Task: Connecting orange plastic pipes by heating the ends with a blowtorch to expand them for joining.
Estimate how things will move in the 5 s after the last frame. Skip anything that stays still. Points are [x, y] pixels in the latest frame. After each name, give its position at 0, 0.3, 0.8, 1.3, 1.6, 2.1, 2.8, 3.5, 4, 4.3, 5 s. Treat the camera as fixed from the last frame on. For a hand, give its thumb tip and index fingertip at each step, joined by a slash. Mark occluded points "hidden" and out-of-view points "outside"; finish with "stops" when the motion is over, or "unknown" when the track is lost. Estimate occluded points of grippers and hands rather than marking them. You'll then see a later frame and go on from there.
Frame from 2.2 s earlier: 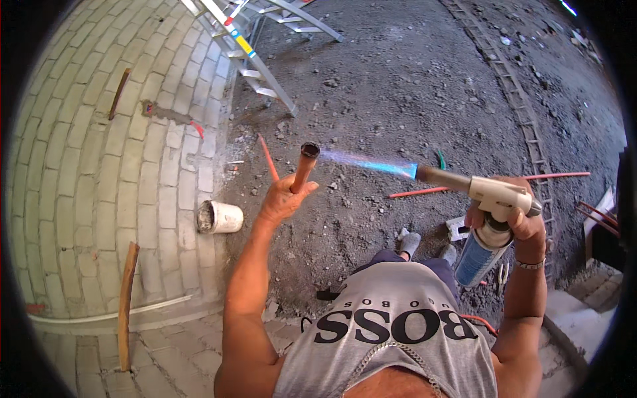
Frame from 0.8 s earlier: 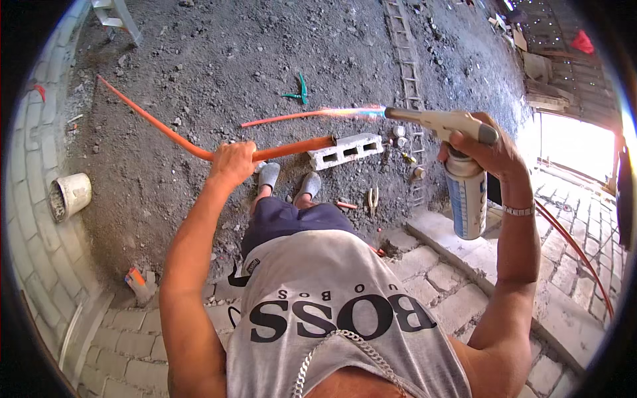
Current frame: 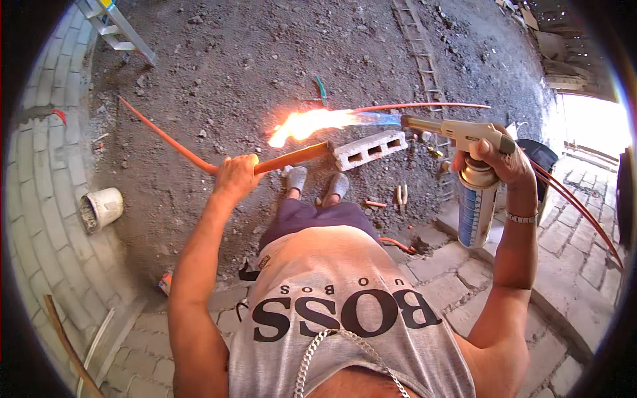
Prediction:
long bent orange pipe: [196, 161] [160, 150] [125, 147] [112, 162] [109, 169] [114, 178] [130, 171] [136, 168] [144, 152] [150, 143] [323, 181]
blowtorch with blue and white gas canister: [479, 187] [452, 186] [411, 243] [403, 316] [415, 322] [423, 343] [521, 272] [531, 301] [517, 270] [496, 265] [456, 220]
left hand: [265, 168]/[250, 167] [205, 155]/[188, 167] [178, 145]/[166, 161] [146, 169]/[135, 184] [143, 179]/[133, 193] [141, 188]/[129, 203] [178, 180]/[167, 179] [186, 178]/[176, 177] [199, 160]/[188, 159] [211, 151]/[198, 152] [363, 202]/[353, 181]
right hand: [477, 145]/[461, 145] [467, 140]/[439, 128] [390, 212]/[353, 145] [401, 248]/[329, 170] [414, 226]/[328, 158] [430, 217]/[335, 150] [495, 185]/[441, 93] [505, 225]/[455, 117] [500, 214]/[452, 136] [474, 214]/[437, 154] [455, 172]/[431, 152]

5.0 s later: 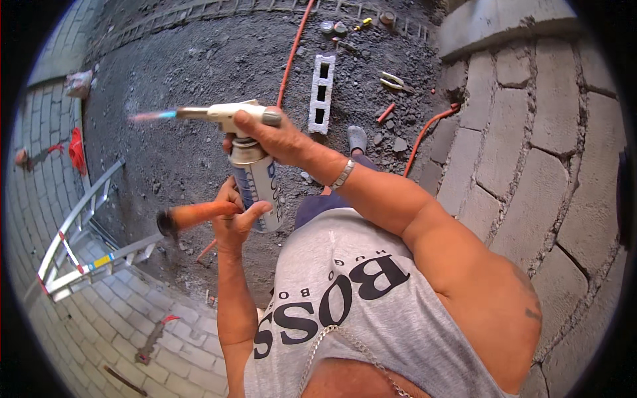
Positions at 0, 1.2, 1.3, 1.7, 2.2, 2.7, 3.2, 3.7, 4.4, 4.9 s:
long bent orange pipe: [214, 242] [217, 101] [218, 94] [229, 62] [240, 55] [233, 75] [225, 77] [177, 95] [231, 102] [229, 100]
blowtorch with blue and white gas canister: [253, 167] [270, 17] [285, 7] [285, 26] [271, 53] stops
short orange pipe piece: [385, 112] [385, 112] [385, 112] [385, 112] [385, 112] [385, 112] [385, 112] [367, 86] [326, 35] [309, 36]
left hand: [266, 203]/[242, 204] [244, 71]/[234, 74] [242, 67]/[232, 70] [244, 62]/[240, 64] [247, 54]/[247, 55] [228, 55]/[229, 59] [237, 47]/[234, 50] [191, 53]/[182, 54] [252, 77]/[243, 67] [250, 72]/[246, 65]
right hand: [235, 117]/[225, 126] [285, 14]/[290, 26] [299, 6]/[304, 17] [293, 20]/[295, 28] [273, 44]/[275, 51] [326, 23]/[334, 29] [392, 107]/[390, 115] [356, 89]/[355, 95] [326, 33]/[319, 31] [310, 25]/[305, 30]

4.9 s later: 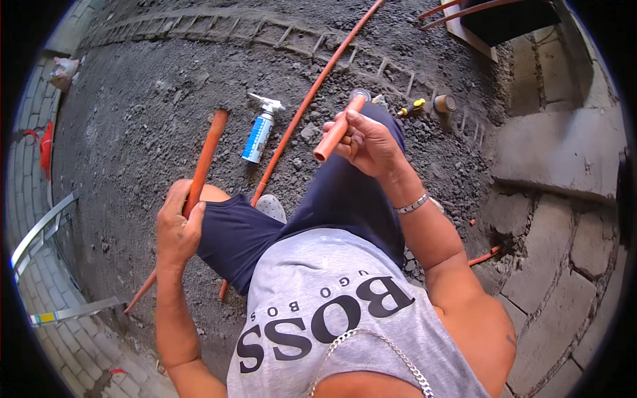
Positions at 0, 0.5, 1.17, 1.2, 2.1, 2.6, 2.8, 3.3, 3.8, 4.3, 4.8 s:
long bent orange pipe: [152, 278] [162, 276] [189, 294] [192, 293] [198, 288] [198, 287] [198, 288] [198, 288] [200, 293] [204, 292] [206, 291]
short orange pipe piece: [338, 129] [315, 153] [285, 204] [284, 208] [259, 194] [262, 190] [262, 191] [254, 195] [257, 190] [263, 188] [276, 178]
left hand: [200, 203]/[194, 181] [215, 203]/[213, 187] [255, 231]/[258, 226] [257, 230]/[260, 226] [272, 229]/[267, 227] [280, 230]/[267, 229] [280, 231]/[269, 229] [280, 230]/[268, 233] [285, 234]/[276, 237] [292, 242]/[279, 243] [294, 241]/[282, 242]
right hand: [353, 111]/[338, 118] [343, 152]/[321, 148] [353, 186]/[320, 153] [351, 191]/[321, 159] [312, 181]/[304, 170] [330, 176]/[297, 164] [331, 176]/[298, 165] [312, 172]/[305, 169] [308, 176]/[311, 165] [312, 179]/[305, 172] [326, 168]/[315, 157]

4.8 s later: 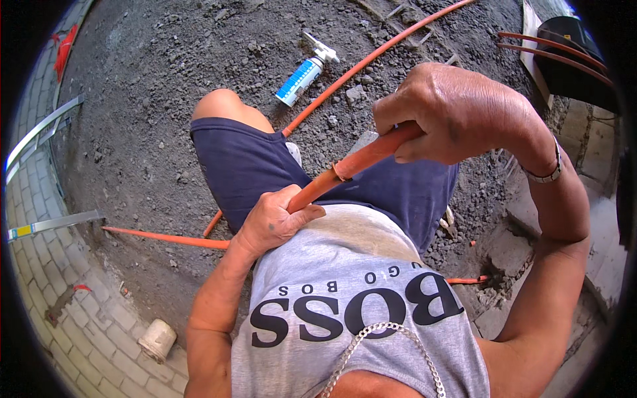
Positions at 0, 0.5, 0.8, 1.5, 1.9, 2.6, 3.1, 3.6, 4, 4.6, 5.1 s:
long bent orange pipe: [202, 243] [202, 242] [203, 241] [205, 245] [206, 246] [204, 239] [215, 278] [219, 276] stops
short orange pipe piece: [376, 150] [371, 147] [369, 144] [370, 148] [375, 150] [368, 137] [366, 190] [370, 185] stops
left hand: [322, 212]/[305, 207] [320, 211]/[305, 207] [322, 213]/[306, 206] [318, 206]/[298, 214] [322, 203]/[304, 213] [316, 192]/[303, 210] [325, 246]/[307, 244] [314, 237]/[308, 237] [313, 235]/[306, 235] [314, 232]/[308, 232] [315, 231]/[310, 230]
right hand: [406, 151]/[399, 134] [402, 149]/[393, 131] [396, 144]/[388, 128] [393, 144]/[391, 130] [399, 153]/[398, 136] [394, 142]/[387, 123] [382, 180]/[379, 165] [393, 180]/[391, 171] [385, 183]/[382, 168] stops

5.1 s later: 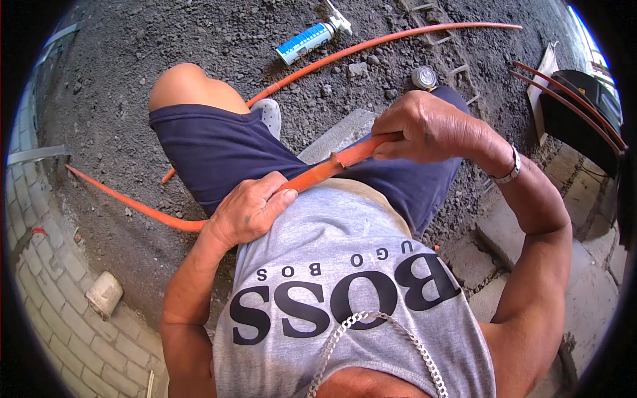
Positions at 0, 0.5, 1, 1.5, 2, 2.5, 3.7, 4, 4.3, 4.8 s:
long bent orange pipe: [173, 223] [174, 222] [174, 223] [184, 218] [186, 213] [186, 215] stops
short orange pipe piece: [363, 150] [363, 152] [364, 154] [373, 185] [374, 202] [373, 192] [376, 183] [380, 183] [375, 182] [373, 178]
left hand: [293, 194]/[285, 193] [291, 195]/[285, 193] [292, 194]/[282, 193] [290, 213]/[282, 194] [294, 222]/[284, 196] [294, 216]/[285, 194] [294, 210]/[285, 191] stops
right hand: [382, 151]/[386, 140] [384, 155]/[383, 140] [378, 153]/[394, 150] [399, 193]/[400, 178] [397, 218]/[390, 200] [396, 203]/[388, 181] [390, 195]/[386, 175] [395, 197]/[385, 177] [391, 197]/[373, 163] [388, 190]/[388, 165]

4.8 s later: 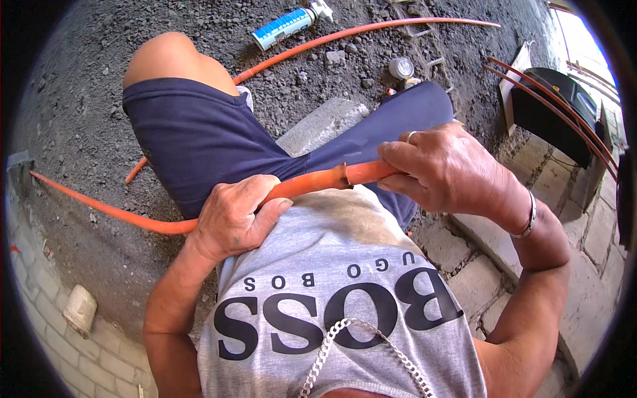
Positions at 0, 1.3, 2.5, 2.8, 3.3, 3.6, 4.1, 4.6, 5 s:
short orange pipe piece: [376, 171] [372, 155] [372, 147] [374, 158] [373, 151] [370, 152] [370, 157] [371, 153] [369, 148]
right hand: [391, 184]/[392, 158] [389, 164]/[381, 142] [389, 164]/[373, 132] [388, 173]/[391, 153] [387, 163]/[382, 140] [378, 163]/[378, 143] [381, 170]/[385, 153] [379, 165]/[377, 140] [374, 161]/[384, 142]

